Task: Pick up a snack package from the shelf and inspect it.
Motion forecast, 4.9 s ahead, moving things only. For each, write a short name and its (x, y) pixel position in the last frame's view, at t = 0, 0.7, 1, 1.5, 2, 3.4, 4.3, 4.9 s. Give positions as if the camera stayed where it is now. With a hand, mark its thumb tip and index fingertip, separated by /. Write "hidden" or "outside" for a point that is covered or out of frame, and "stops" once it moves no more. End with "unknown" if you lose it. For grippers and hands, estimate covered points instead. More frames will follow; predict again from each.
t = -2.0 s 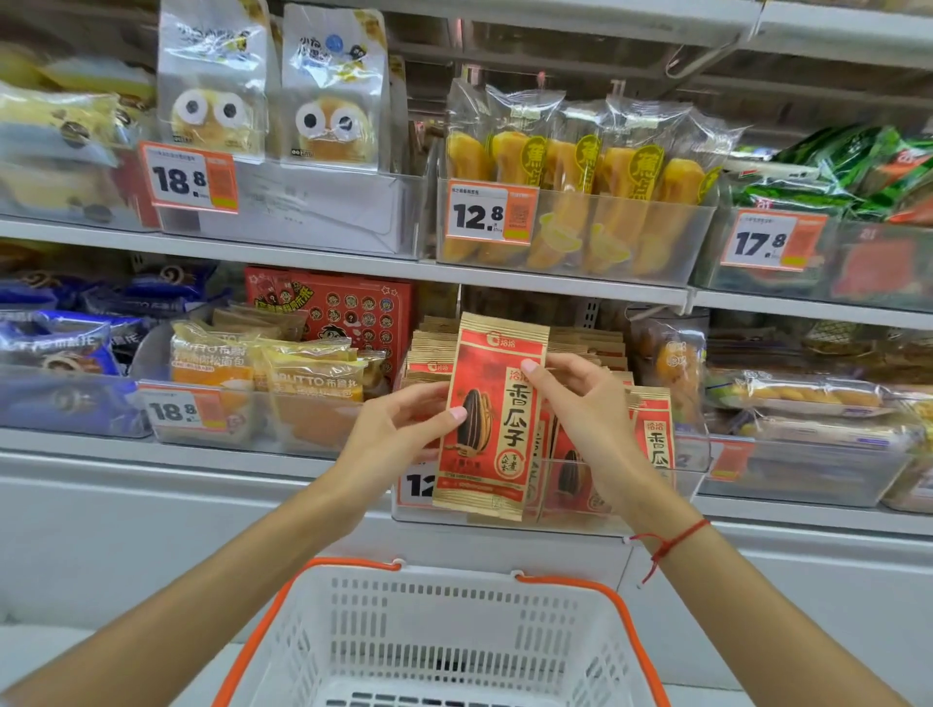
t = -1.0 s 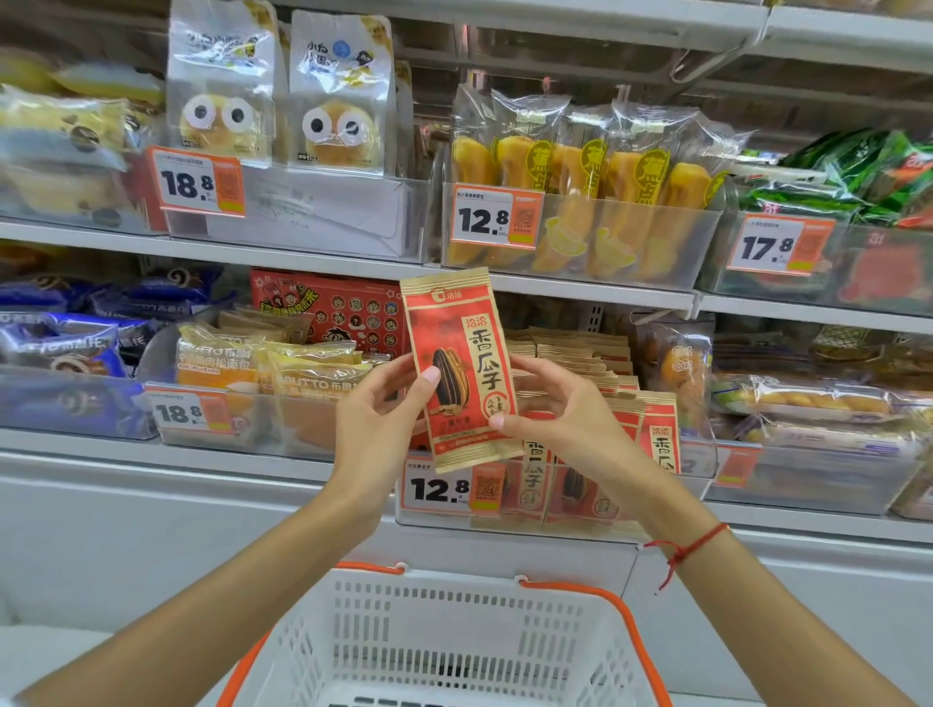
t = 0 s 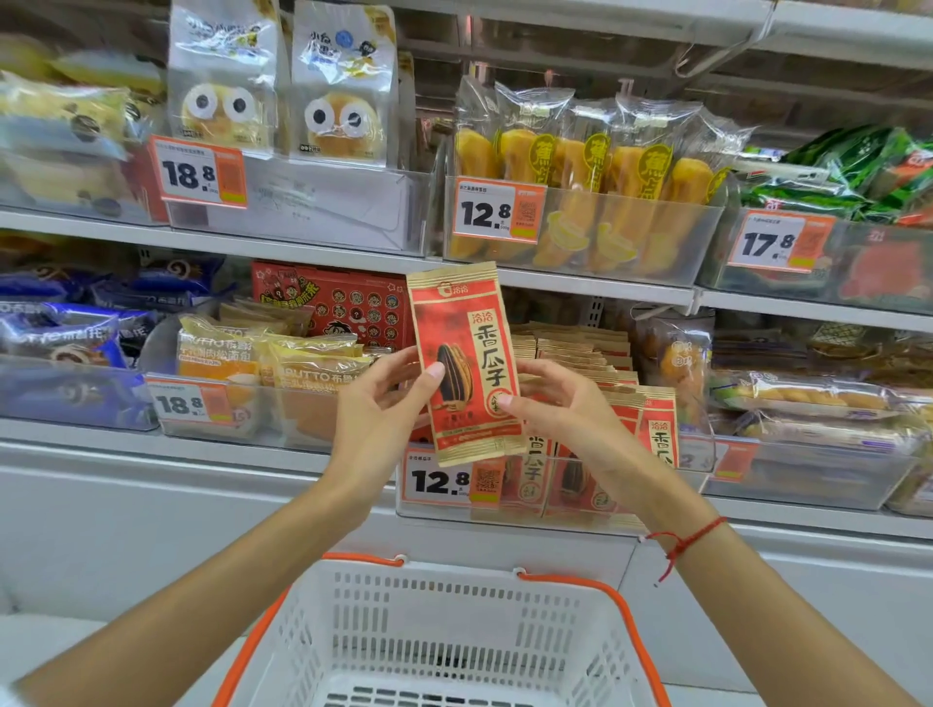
red sunflower seed packet: (466, 363) (479, 376) (478, 372) (505, 413) (509, 406) (493, 370) (425, 271) (445, 324)
left hand: (438, 365)/(431, 341) (482, 382)/(464, 344) (481, 373)/(468, 346) (473, 402)/(487, 368) (477, 395)/(485, 365) (466, 348)/(476, 326) (404, 280)/(393, 267) (416, 309)/(410, 300)
right hand: (493, 391)/(496, 357) (495, 424)/(480, 388) (459, 432)/(505, 345) (534, 356)/(546, 340) (543, 347)/(555, 332) (465, 418)/(501, 357) (472, 282)/(459, 260) (462, 310)/(469, 333)

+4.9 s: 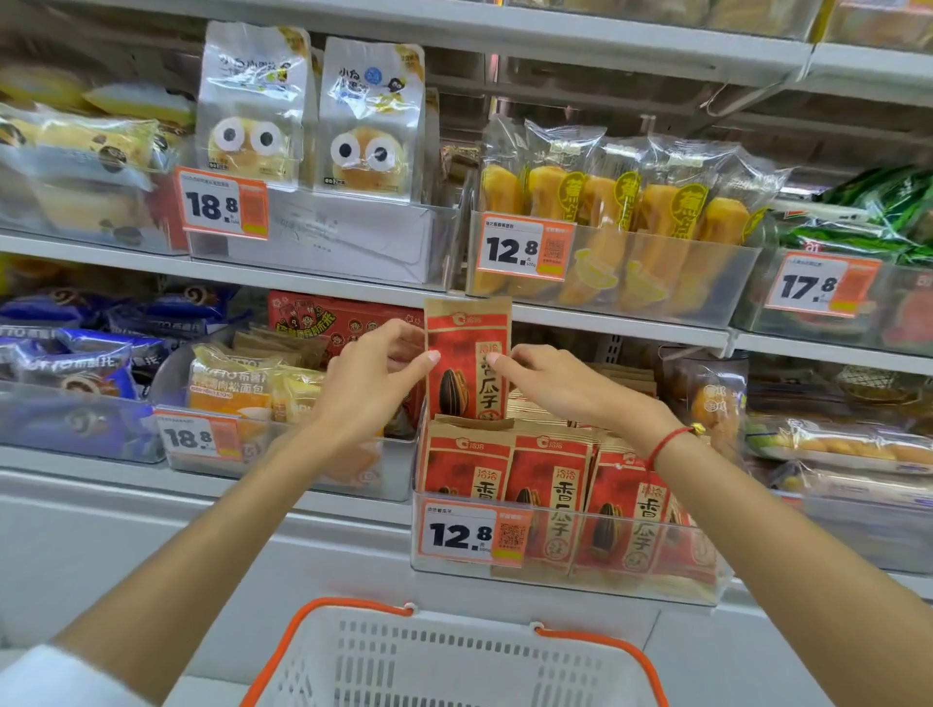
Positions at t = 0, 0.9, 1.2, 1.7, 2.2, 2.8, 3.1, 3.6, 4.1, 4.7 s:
red sunflower seed packet: (468, 364) (468, 405) (470, 409) (468, 408) hidden hidden hidden hidden hidden hidden
red sunflower seed packet: hidden hidden hidden (468, 382) (471, 394) (489, 352) (500, 319) (515, 400) (502, 392) (525, 365)
left hand: (440, 351)/(433, 339) (447, 376)/(451, 363) (455, 398)/(452, 402) (446, 376)/(450, 356) (446, 406)/(452, 406) (468, 335)/(469, 309) (473, 302)/(467, 276) (501, 381)/(487, 344) (484, 374)/(470, 342) (498, 360)/(493, 339)
right hand: (488, 351)/(493, 373) (491, 383)/(488, 382) (488, 413)/(485, 414) (487, 383)/(483, 368) (486, 411)/(487, 414) (524, 312)/(525, 301) (537, 295)/(528, 282) (544, 369)/(540, 357) (531, 381)/(523, 361) (556, 358)/(549, 346)

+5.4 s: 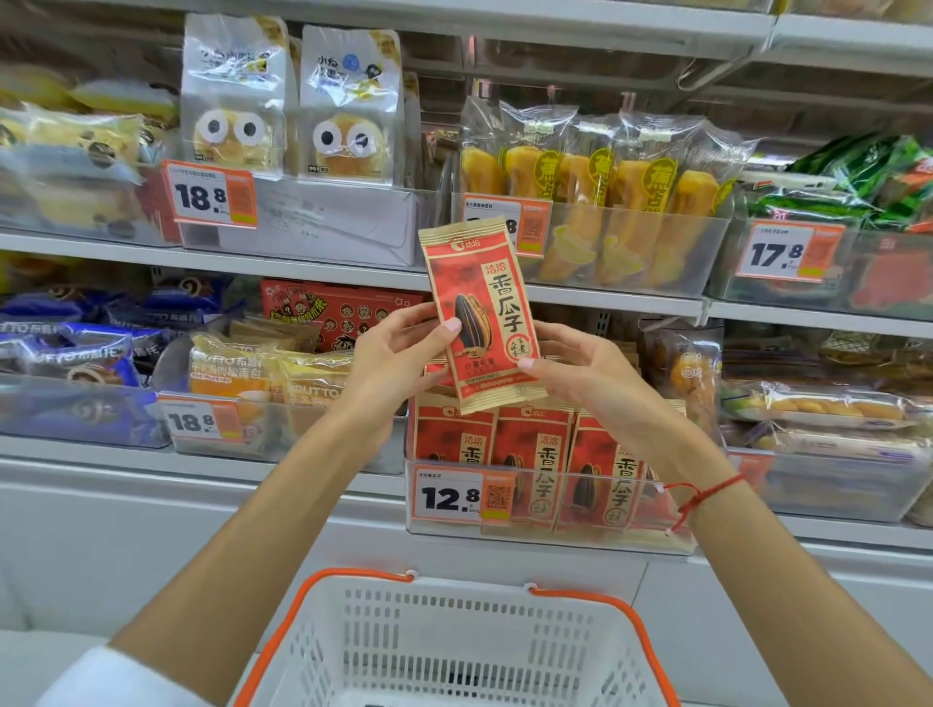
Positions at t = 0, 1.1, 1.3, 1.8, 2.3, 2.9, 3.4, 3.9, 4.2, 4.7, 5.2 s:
red sunflower seed packet: (483, 315) (464, 308) (487, 308) (508, 337) (506, 351) (493, 282) (462, 285) (446, 313) (443, 332) (452, 371) (454, 382)
left hand: (457, 322)/(447, 303) (477, 290)/(470, 281) (472, 296)/(463, 295) (475, 324)/(485, 295) (471, 330)/(482, 306) (485, 282)/(466, 259) (433, 287)/(434, 272) (423, 312)/(425, 298) (419, 330)/(422, 320) (435, 344)/(439, 331) (447, 371)/(446, 378)
right hand: (516, 358)/(511, 320) (467, 379)/(482, 302) (472, 370)/(522, 284) (534, 305)/(542, 288) (535, 311)/(541, 287) (466, 343)/(518, 265) (473, 315)/(456, 296) (457, 325)/(447, 312) (451, 345)/(446, 335) (462, 352)/(464, 358) (467, 385)/(467, 386)

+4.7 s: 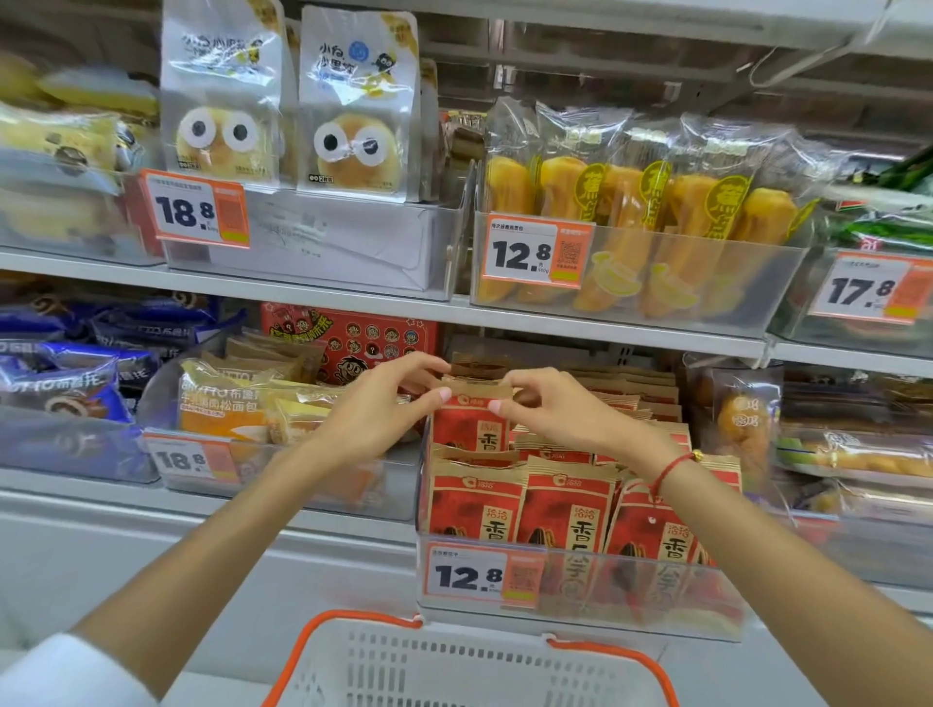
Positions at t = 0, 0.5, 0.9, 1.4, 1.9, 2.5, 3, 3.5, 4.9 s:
red sunflower seed packet: (471, 420) (473, 429) (473, 442) (473, 442) (473, 442) hidden hidden hidden hidden
red sunflower seed packet: hidden hidden (475, 408) (473, 414) (476, 386) (517, 342) (511, 419) (535, 441) (487, 376)
left hand: (453, 392)/(458, 374) (466, 422)/(464, 430) (449, 397)/(456, 375) (452, 408)/(450, 404) (460, 394)/(457, 372) (491, 348)/(489, 316) (487, 413)/(481, 374) (512, 432)/(507, 399) (524, 369)/(487, 343)
right hand: (484, 402)/(487, 407) (488, 437)/(488, 437) (491, 400)/(482, 380) (485, 424)/(490, 414) (499, 356)/(496, 356) (534, 372)/(535, 336) (525, 428)/(526, 414) (564, 365)/(550, 359) (471, 443)/(497, 350)

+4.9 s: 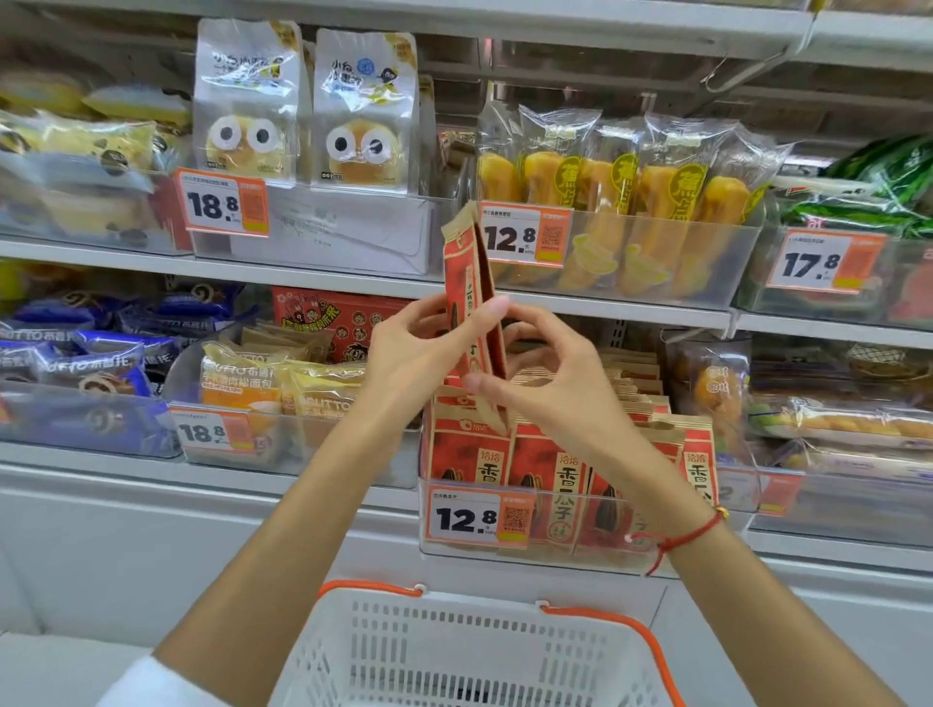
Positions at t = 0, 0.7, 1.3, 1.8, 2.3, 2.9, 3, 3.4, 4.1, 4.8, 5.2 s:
red sunflower seed packet: (477, 318) (500, 346) (527, 365) (480, 333) (509, 304) (473, 285) (472, 294) (466, 330) (466, 355) (467, 399) (469, 397)
left hand: (506, 304)/(477, 294) (467, 335)/(477, 316) (495, 343)/(501, 325) (445, 313)/(442, 301) (448, 299)/(457, 291) (457, 303)/(455, 282) (453, 305)/(451, 280) (452, 332)/(452, 313) (436, 316)/(438, 324) (453, 373)/(456, 376) (453, 362)/(460, 363)
right hand: (465, 375)/(486, 298) (518, 332)/(534, 316) (560, 304)/(566, 287) (520, 343)/(524, 311) (516, 338)/(517, 327) (530, 302)/(503, 296) (514, 291)/(494, 283) (486, 330)/(479, 317) (482, 336)/(485, 324) (475, 399)/(484, 392) (477, 386)/(480, 374)

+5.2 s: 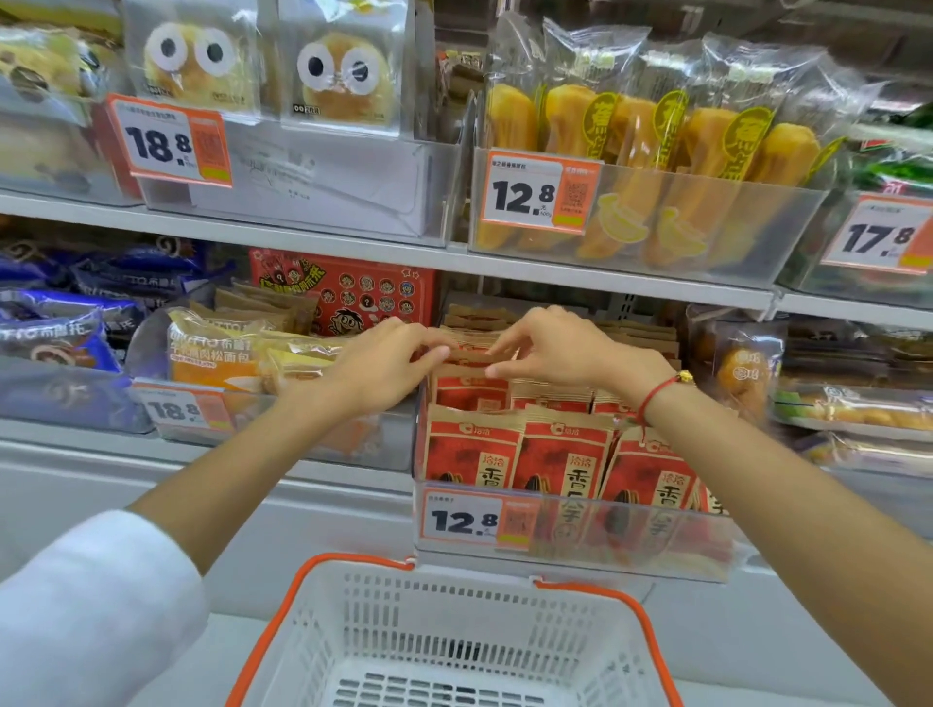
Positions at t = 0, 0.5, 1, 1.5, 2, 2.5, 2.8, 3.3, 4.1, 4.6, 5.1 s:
red sunflower seed packet: hidden (470, 355) (469, 352) (470, 354) (479, 337) (504, 314) (529, 294) (512, 309) (514, 317) (544, 333) (541, 305)
left hand: (452, 344)/(460, 342) (457, 360)/(464, 366) (452, 357)/(455, 324) (454, 347)/(452, 326) (457, 326)/(465, 310) (482, 300)/(488, 272) (507, 315)/(514, 277) (487, 310)/(472, 275) (492, 316)/(506, 284) (519, 332)/(539, 290) (507, 299)/(503, 279)
right hand: (479, 373)/(483, 355) (478, 363)/(472, 370) (492, 369)/(494, 365) (491, 346)/(491, 348) (511, 321)/(523, 273) (526, 335)/(522, 305) (549, 314)/(543, 293) (532, 326)/(533, 296) (506, 353)/(548, 278) (591, 280)/(599, 273) (571, 294)/(586, 245)

